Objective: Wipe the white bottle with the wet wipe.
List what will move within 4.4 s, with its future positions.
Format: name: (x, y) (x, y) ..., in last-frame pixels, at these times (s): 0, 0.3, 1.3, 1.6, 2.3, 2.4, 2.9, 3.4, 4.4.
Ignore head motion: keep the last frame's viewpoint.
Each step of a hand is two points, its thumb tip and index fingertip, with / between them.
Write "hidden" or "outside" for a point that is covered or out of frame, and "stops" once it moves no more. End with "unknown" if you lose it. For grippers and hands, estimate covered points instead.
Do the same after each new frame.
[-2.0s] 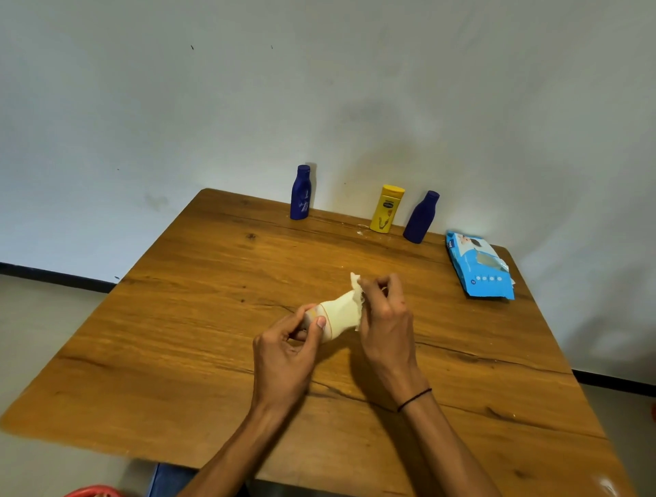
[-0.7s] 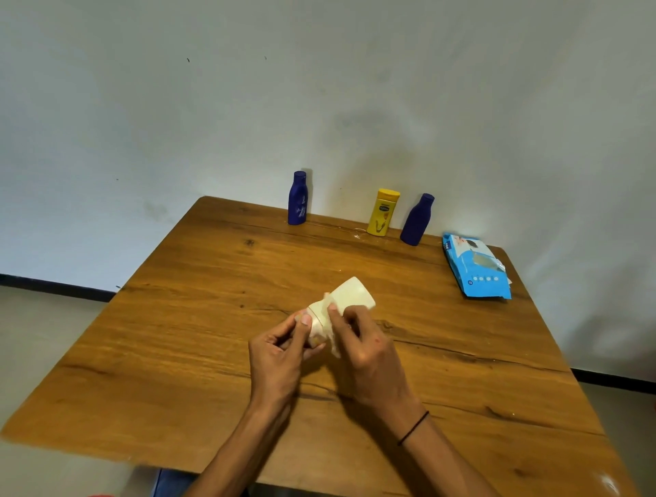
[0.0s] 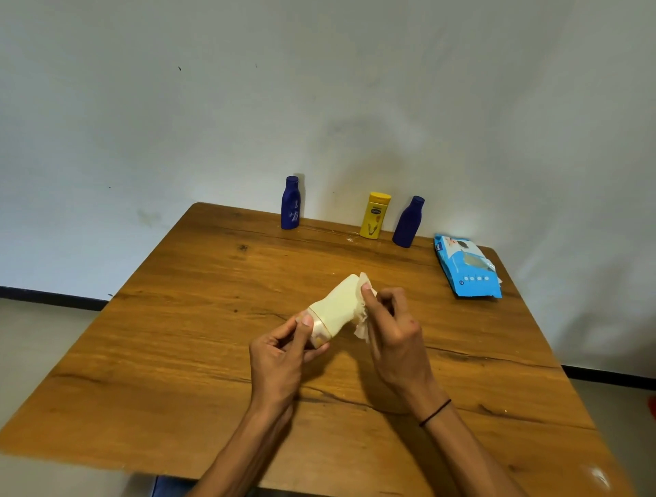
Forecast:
white bottle: (337, 306) (339, 304) (338, 315) (335, 322) (332, 331) (336, 334) (337, 333) (339, 335) (333, 339)
white wet wipe: (363, 305) (321, 342) (365, 305) (322, 311) (326, 329) (340, 336) (335, 331) (338, 330) (365, 332)
left hand: (308, 318)/(311, 310) (304, 319)/(309, 311) (319, 334)/(315, 317) (321, 343)/(319, 317) (317, 342)/(315, 316) (320, 344)/(320, 317) (323, 340)/(326, 314) (330, 344)/(337, 315) (307, 327)/(312, 307)
right hand: (370, 314)/(369, 282) (332, 346)/(324, 316) (370, 312)/(370, 283) (331, 324)/(323, 303) (335, 340)/(322, 305) (349, 334)/(338, 311) (337, 330)/(335, 325) (332, 327)/(330, 341) (356, 343)/(351, 335)

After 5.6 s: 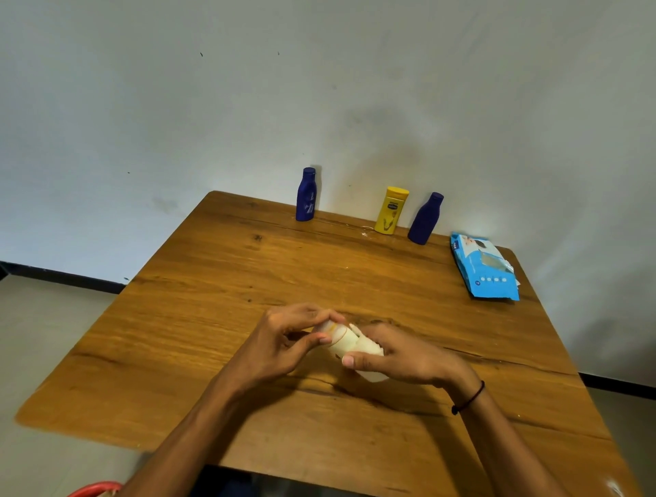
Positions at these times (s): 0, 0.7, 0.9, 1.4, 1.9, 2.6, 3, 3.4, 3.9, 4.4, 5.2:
white bottle: (354, 348) (359, 349) (361, 362) (350, 343) (352, 348) (354, 355) (343, 343) (333, 325) (333, 310) (329, 306) (319, 294)
white wet wipe: (363, 339) (356, 331) (359, 321) (358, 318) (349, 316) (348, 325) (360, 351) (355, 344) (353, 305) (351, 299) (326, 284)
left hand: (331, 330)/(340, 313) (349, 341)/(356, 311) (346, 342)/(352, 311) (332, 325)/(339, 300) (338, 331)/(341, 306) (337, 332)/(344, 308) (324, 326)/(332, 308) (315, 313)/(322, 296) (310, 303)/(309, 279) (309, 302)/(308, 281) (308, 293)/(308, 271)
right hand: (340, 359)/(341, 352) (339, 338)/(354, 297) (348, 318)/(357, 294) (355, 358)/(344, 313) (351, 323)/(357, 306) (355, 333)/(354, 314) (374, 366)/(361, 341) (355, 356)/(346, 331) (360, 338)/(356, 304) (355, 321)/(355, 296) (334, 307)/(331, 285)

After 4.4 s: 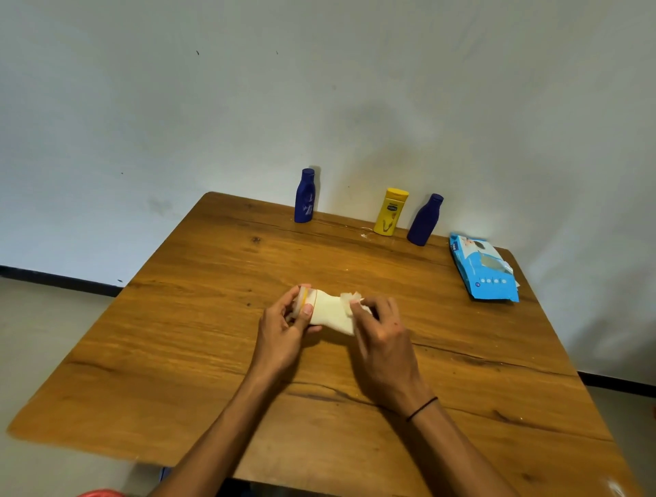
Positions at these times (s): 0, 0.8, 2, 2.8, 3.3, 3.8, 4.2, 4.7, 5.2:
white bottle: (330, 310) (320, 299) (342, 258) stops
white wet wipe: (353, 303) (328, 289) (339, 253) (360, 250) (348, 256) (349, 254) (342, 255) stops
left hand: (310, 306)/(308, 285) (309, 297)/(309, 275) (330, 255)/(335, 241) (330, 257)/(333, 242) (345, 262)/(344, 255) (338, 259)/(329, 247) (342, 264)/(334, 246) (340, 261)/(333, 241) (339, 263)/(336, 241)
right hand: (357, 325)/(356, 300) (336, 312)/(332, 289) (343, 270)/(341, 250) (362, 262)/(361, 250) (355, 261)/(350, 253) (353, 262)/(350, 250) (351, 265)/(345, 247) stops

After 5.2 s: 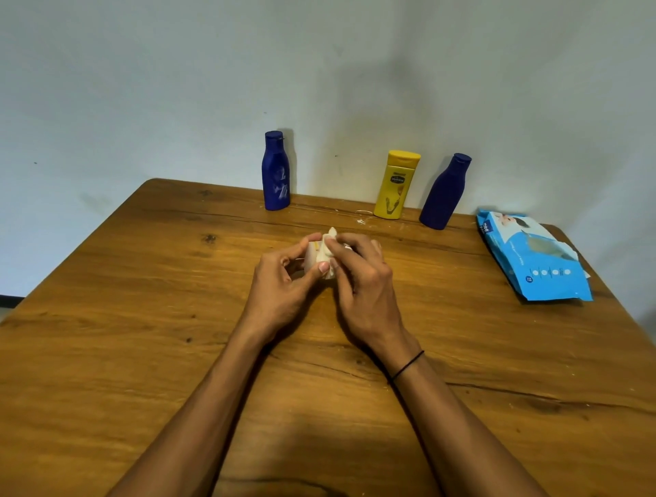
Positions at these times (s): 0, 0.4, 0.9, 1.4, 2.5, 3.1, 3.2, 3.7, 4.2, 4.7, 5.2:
white bottle: (336, 256) (348, 260) (341, 258) (333, 262) (336, 268) (327, 266) (326, 270) (338, 276) (330, 272) (332, 260) (334, 257)
white wet wipe: (329, 247) (377, 244) (381, 265) (325, 260) (367, 253) (329, 273) (324, 272) (355, 252) (322, 273) (329, 263) (329, 261)
left hand: (325, 263)/(319, 231) (329, 270)/(329, 233) (320, 263)/(303, 223) (331, 279)/(318, 237) (313, 250)/(315, 270) (305, 246)/(313, 269) (311, 248)/(317, 274) (325, 256)/(325, 265) (312, 249)/(322, 268) (321, 253)/(329, 240) (319, 252)/(321, 223)
right hand: (339, 262)/(331, 235) (380, 251)/(381, 234) (372, 252)/(380, 239) (341, 274)/(329, 243) (368, 254)/(367, 243) (332, 270)/(335, 261) (329, 269)/(332, 262) (360, 252)/(358, 246) (334, 267)/(328, 253) (343, 270)/(334, 250) (340, 270)/(333, 244)

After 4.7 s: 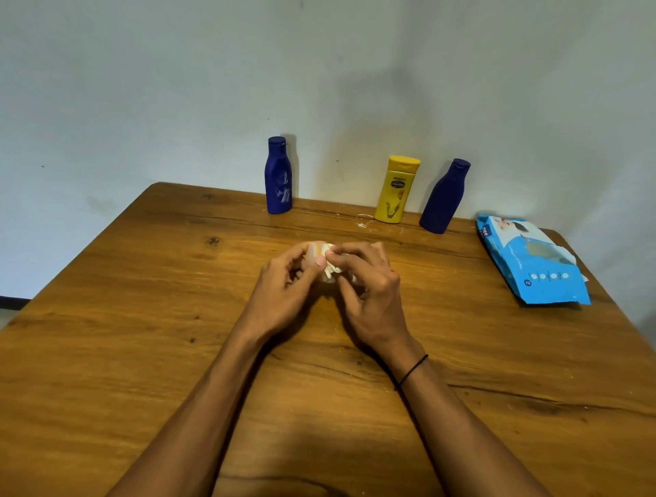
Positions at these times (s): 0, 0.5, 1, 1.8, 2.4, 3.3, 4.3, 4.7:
white bottle: (333, 262) (335, 260) (326, 265) (333, 271) (333, 268) (320, 263) (328, 271) (318, 261)
white wet wipe: (330, 265) (330, 264) (350, 262) (334, 261) (322, 271) (353, 260) (323, 277) (353, 267)
left hand: (322, 256)/(330, 243) (320, 255)/(322, 227) (310, 260)/(307, 246) (329, 263)/(314, 269) (315, 258)/(319, 242) (290, 252)/(297, 251) (318, 249)/(328, 275) (290, 243)/(298, 257)
right hand: (344, 272)/(334, 253) (341, 272)/(334, 247) (353, 268)/(350, 261) (348, 267)/(342, 245) (339, 274)/(330, 254) (361, 262)/(354, 245) (343, 274)/(328, 257) (365, 270)/(354, 252)

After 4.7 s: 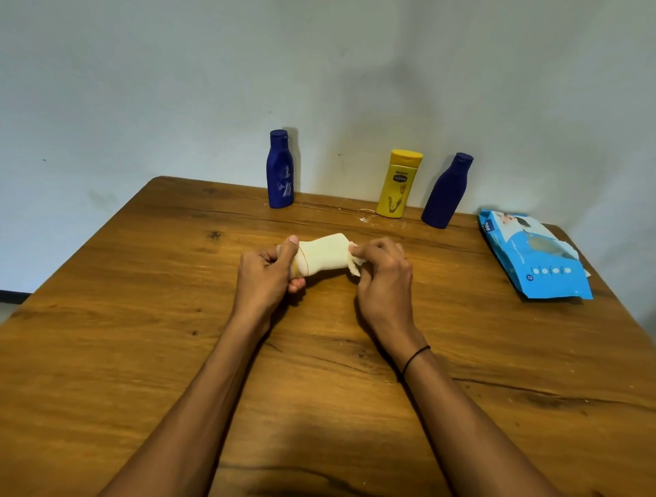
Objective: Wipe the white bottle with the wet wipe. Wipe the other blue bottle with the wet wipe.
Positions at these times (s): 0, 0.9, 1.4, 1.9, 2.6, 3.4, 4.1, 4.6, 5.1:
white bottle: (320, 254) (334, 227) (321, 223) (338, 183) stops
white wet wipe: (355, 261) (341, 253) (359, 254) (358, 250) (357, 250) (356, 250) (357, 249) (370, 242) (363, 242)
blue bottle with white print: (280, 170) (280, 170) (280, 170) (280, 170) (280, 170) (280, 170) (288, 178) (312, 239) (328, 253)
left hand: (292, 237)/(299, 250) (317, 239)/(326, 256) (300, 223)/(287, 208) (340, 167)/(332, 146) (356, 174)/(348, 153) (295, 168)/(265, 130) (285, 151)/(273, 147) (288, 238)/(280, 230) (313, 261)/(310, 239)
right hand: (367, 264)/(356, 246) (349, 261)/(344, 246) (360, 253)/(357, 247) (361, 249)/(361, 237) (360, 248)/(360, 237) (360, 249)/(361, 236) (359, 249)/(362, 234) (370, 242)/(378, 226) (375, 243)/(373, 226)

